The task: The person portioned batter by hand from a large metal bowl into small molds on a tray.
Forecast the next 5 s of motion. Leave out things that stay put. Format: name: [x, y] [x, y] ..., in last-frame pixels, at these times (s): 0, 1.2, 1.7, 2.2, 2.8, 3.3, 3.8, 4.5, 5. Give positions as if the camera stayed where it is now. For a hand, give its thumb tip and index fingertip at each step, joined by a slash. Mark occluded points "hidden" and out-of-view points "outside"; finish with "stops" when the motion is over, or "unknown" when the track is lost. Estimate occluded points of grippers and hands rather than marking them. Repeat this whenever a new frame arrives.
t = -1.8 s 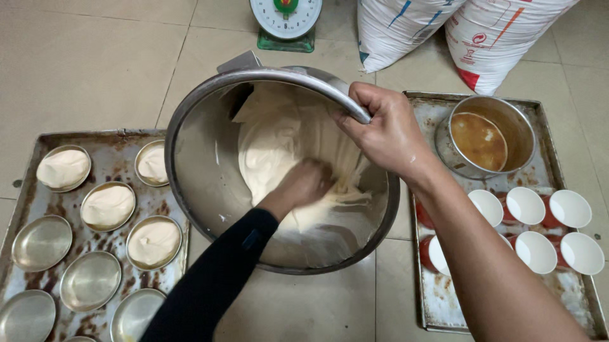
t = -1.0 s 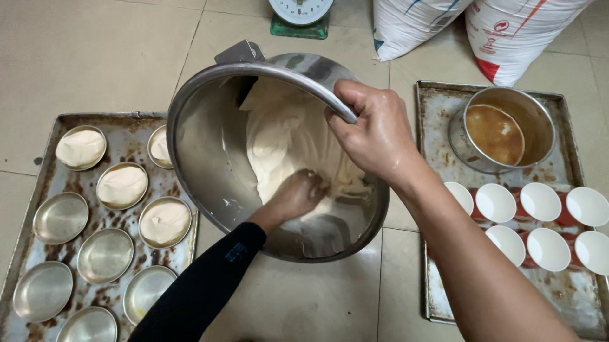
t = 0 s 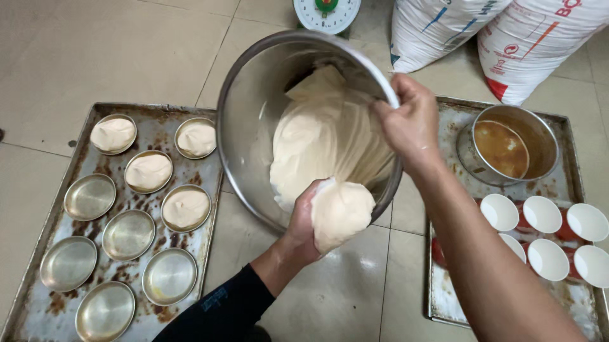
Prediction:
large metal mixing bowl: [310, 135] [259, 141] [259, 141] [259, 141] [259, 141] [353, 99] [314, 138] [299, 153] [298, 152]
left hand: [328, 179]/[360, 189] [49, 221]/[83, 195] [20, 151]/[45, 160] [55, 146]/[60, 153] outside outside/[304, 16] [338, 110]/[329, 109] [296, 127]/[297, 125] [326, 170]/[323, 172]
right hand: [374, 102]/[387, 105] [162, 150]/[165, 142] [152, 167]/[151, 168] [147, 161]/[147, 162] [201, 79]/[209, 82] [423, 128]/[437, 115] [385, 105]/[395, 113] [354, 112]/[370, 117] [349, 114]/[366, 117]

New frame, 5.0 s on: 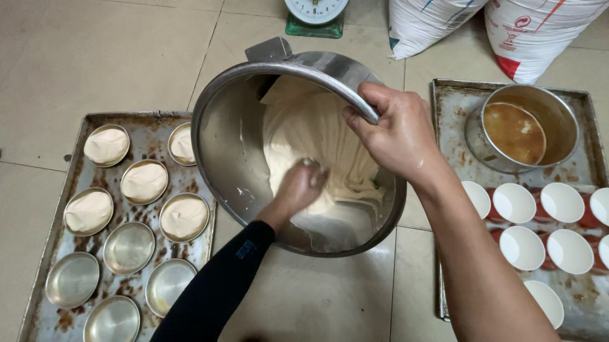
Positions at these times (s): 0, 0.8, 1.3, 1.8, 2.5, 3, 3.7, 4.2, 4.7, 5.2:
large metal mixing bowl: [299, 154] [299, 153] [364, 87] [357, 114] [357, 114] [357, 114] [357, 114] [363, 93] [314, 129] [310, 157]
batter-coated plastic scraper: [284, 92] [284, 92] [284, 92] [284, 92] [284, 92] [284, 92] [284, 92] [284, 92] [284, 92] [298, 85]
left hand: [329, 172]/[326, 173] [345, 185]/[364, 187] [245, 161]/[287, 149] [145, 171]/[187, 145] [59, 220]/[87, 214] [105, 207]/[111, 207] [18, 67]/[53, 106] [288, 14]/[301, 49] [334, 124]/[331, 137] [375, 113]/[374, 102]
right hand: [346, 114]/[365, 117] [344, 119]/[358, 123] [445, 111]/[448, 95] [441, 106]/[489, 89] [169, 195]/[169, 190] [173, 195]/[175, 195] [264, 46]/[279, 52] [442, 115]/[452, 105] [396, 106]/[412, 128] [377, 117]/[394, 127]

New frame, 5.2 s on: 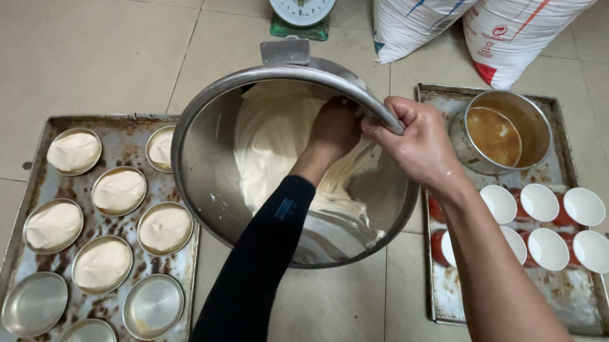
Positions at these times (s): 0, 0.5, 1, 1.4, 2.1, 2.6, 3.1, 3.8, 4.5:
large metal mixing bowl: [295, 163] [296, 160] [279, 162] [282, 158] [281, 161] [277, 162] [279, 163] [285, 145] [368, 86]
batter-coated plastic scraper: [320, 97] [293, 85] [293, 111] hidden hidden hidden hidden hidden [303, 95]
left hand: [361, 120]/[360, 109] [299, 99]/[297, 98] [283, 96]/[285, 90] [276, 151]/[281, 149] [330, 158]/[328, 157] [335, 197]/[331, 191] [315, 190]/[314, 182] [306, 198]/[341, 201] [122, 189]/[156, 159]
right hand: [367, 127]/[384, 137] [373, 126]/[372, 126] [360, 131]/[370, 133] [362, 129]/[367, 131] [347, 121]/[353, 126] [347, 124]/[352, 126] [346, 125]/[353, 131] [357, 117]/[363, 113] [442, 114]/[454, 107]

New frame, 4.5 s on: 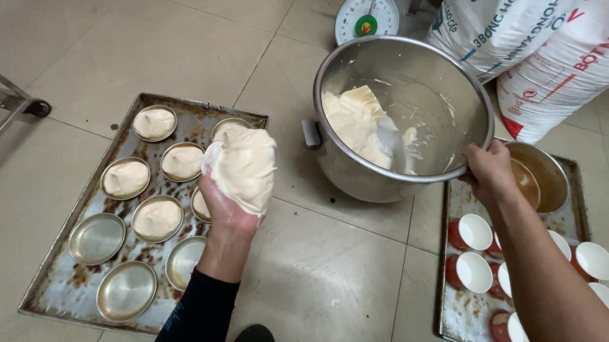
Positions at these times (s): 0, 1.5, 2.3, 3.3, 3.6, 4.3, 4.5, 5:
large metal mixing bowl: [402, 118] [277, 156] [277, 156] [336, 170] [327, 181] [332, 175] stops
left hand: [216, 144]/[245, 128] [70, 189]/[73, 194] outside [363, 155]/[360, 166] [332, 176]/[326, 181] [367, 215]/[359, 213] [345, 175]/[339, 174] [360, 198]/[356, 194]
right hand: [466, 147]/[477, 145] [157, 170]/[158, 174] [411, 45]/[420, 47] [396, 145]/[406, 150] [393, 152]/[397, 151] [397, 146]/[408, 146] [399, 147]/[405, 149] [397, 153]/[400, 154]

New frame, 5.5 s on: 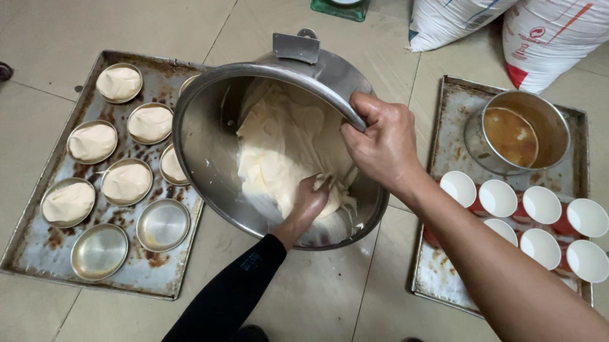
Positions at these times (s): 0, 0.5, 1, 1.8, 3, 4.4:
large metal mixing bowl: [281, 152] [315, 106] [352, 89] [252, 136] [252, 136] [313, 140]
left hand: [331, 183]/[331, 177] [309, 186]/[351, 188] [170, 167]/[215, 143] [19, 233]/[37, 218] outside [295, 132]/[289, 130]
right hand: [353, 124]/[365, 129] [401, 94]/[402, 91] [428, 120]/[445, 113] [137, 176]/[141, 166] [164, 118]/[173, 110] [374, 90]/[399, 101]

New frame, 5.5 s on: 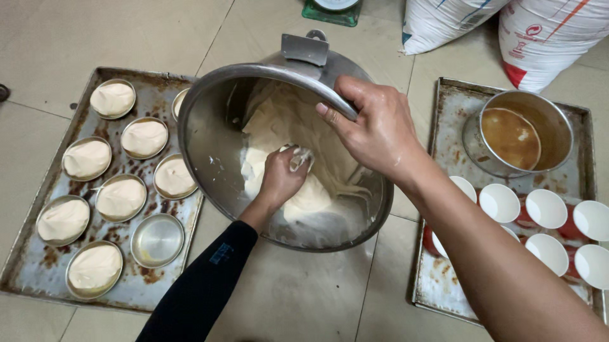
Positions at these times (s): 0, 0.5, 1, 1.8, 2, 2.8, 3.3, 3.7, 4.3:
large metal mixing bowl: [285, 152] [277, 152] [344, 90] [302, 97] stops
left hand: [308, 163]/[305, 159] [324, 182]/[340, 176] [256, 165]/[296, 152] [94, 254]/[122, 231] [83, 226]/[109, 211] [124, 194]/[130, 193] [28, 203]/[47, 218] [81, 216]/[137, 179] [126, 223]/[175, 188]
right hand: [321, 109]/[348, 110] [310, 104]/[334, 109] [430, 101]/[432, 84] [202, 177]/[205, 165] [186, 185]/[192, 180] [204, 204]/[207, 206] [184, 232]/[197, 228] [122, 285]/[115, 264] [165, 236]/[169, 229]

